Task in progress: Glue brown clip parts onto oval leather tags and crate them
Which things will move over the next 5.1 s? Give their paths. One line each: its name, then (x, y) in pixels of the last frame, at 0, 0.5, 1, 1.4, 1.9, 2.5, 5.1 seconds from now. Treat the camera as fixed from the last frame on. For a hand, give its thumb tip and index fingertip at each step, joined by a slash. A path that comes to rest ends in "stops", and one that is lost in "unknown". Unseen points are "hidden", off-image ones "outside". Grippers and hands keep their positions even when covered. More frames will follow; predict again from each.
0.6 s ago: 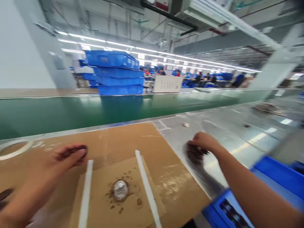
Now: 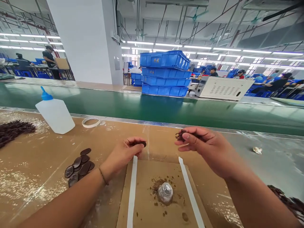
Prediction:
brown oval leather tag: (143, 144) (140, 140) (139, 139) (138, 138) (141, 137) (149, 144) (150, 163)
brown clip part: (181, 136) (168, 181) (166, 183) (168, 183) (167, 183) (179, 163) (165, 162)
left hand: (146, 144)/(146, 142) (142, 140)/(142, 138) (141, 140)/(144, 137) (143, 141)/(145, 137) (147, 144)/(146, 134) (154, 151)/(152, 138) (153, 167)/(152, 153)
right hand: (182, 135)/(179, 135) (169, 181)/(168, 186) (167, 184)/(166, 189) (170, 184)/(171, 189) (168, 185)/(169, 190) (178, 156)/(178, 159) (163, 165)/(163, 167)

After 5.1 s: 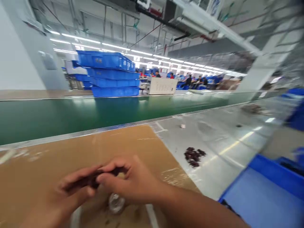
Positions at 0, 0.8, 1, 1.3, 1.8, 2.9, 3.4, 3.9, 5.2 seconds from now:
brown oval leather tag: (93, 182) (95, 182) (95, 182) (95, 181) (95, 182) (95, 182) (97, 181) (98, 181) (288, 194)
brown clip part: (98, 176) (100, 175) (100, 175) (100, 174) (100, 174) (101, 174) (102, 174) (102, 173) (280, 191)
left hand: (96, 184)/(96, 168) (101, 186)/(103, 167) (100, 187)/(103, 169) (101, 186)/(103, 169) (101, 186)/(102, 169) (100, 189)/(102, 171) stops
right hand: (93, 183)/(98, 183) (99, 177)/(99, 182) (99, 177)/(101, 182) (98, 177)/(100, 183) (98, 178)/(101, 183) (99, 175)/(103, 181) (100, 175)/(103, 180) (100, 175)/(102, 180) (280, 185)/(282, 188)

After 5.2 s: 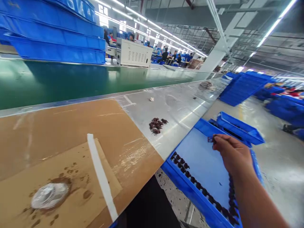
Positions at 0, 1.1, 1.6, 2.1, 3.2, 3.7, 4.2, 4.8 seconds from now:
brown clip part: hidden hidden hidden (119, 96) (27, 192) (27, 195) (34, 190) (32, 193)
right hand: (211, 136)/(211, 137) (196, 163)/(197, 164) (160, 117)/(166, 120) (120, 93)/(120, 94) (17, 197)/(36, 199) (19, 199)/(35, 202) (28, 193)/(41, 196) (28, 198)/(38, 204)

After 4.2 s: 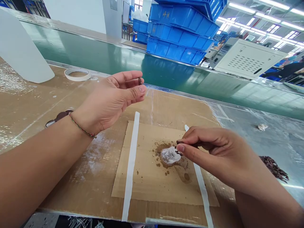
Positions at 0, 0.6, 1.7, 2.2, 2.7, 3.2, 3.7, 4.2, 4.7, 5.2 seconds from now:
brown oval leather tag: (140, 81) (144, 84) (180, 116) (179, 118) (173, 109) (165, 120) (170, 113) (169, 114) (174, 110) (176, 111)
brown clip part: (179, 146) (175, 147) (198, 105) (194, 106) (202, 103) (196, 106) (195, 104) (196, 103) (197, 105) (192, 107)
left hand: (144, 90)/(143, 76) (150, 91)/(147, 77) (182, 131)/(187, 106) (182, 131)/(186, 107) (172, 102)/(182, 110) (177, 112)/(172, 107) (174, 113)/(181, 103) (178, 114)/(176, 104) (182, 121)/(184, 100) (184, 119)/(186, 104)
right hand: (177, 145)/(180, 153) (174, 148)/(176, 157) (198, 106)/(199, 106) (194, 105)/(192, 107) (205, 101)/(201, 103) (201, 105)/(195, 104) (205, 99)/(193, 102) (203, 97)/(197, 97) (200, 103)/(194, 103) (189, 109)/(190, 104)

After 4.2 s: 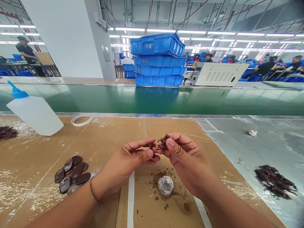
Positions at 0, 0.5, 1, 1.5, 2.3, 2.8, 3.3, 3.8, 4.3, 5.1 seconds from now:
brown clip part: (163, 143) (163, 146) (159, 149) (158, 150) stops
left hand: (156, 151)/(157, 139) (157, 159)/(157, 139) (157, 158)/(159, 143) (158, 158)/(160, 144) (158, 157)/(159, 152) (159, 159)/(158, 150) (159, 159)/(159, 151) (158, 159)/(157, 150) stops
right hand: (166, 139)/(164, 139) (164, 145)/(161, 144) (159, 149)/(156, 148) (157, 152)/(157, 153) (155, 151)/(161, 161) (155, 151)/(163, 161) (154, 150)/(163, 160) (154, 151)/(161, 161) (153, 154)/(160, 160) (152, 154)/(159, 161)

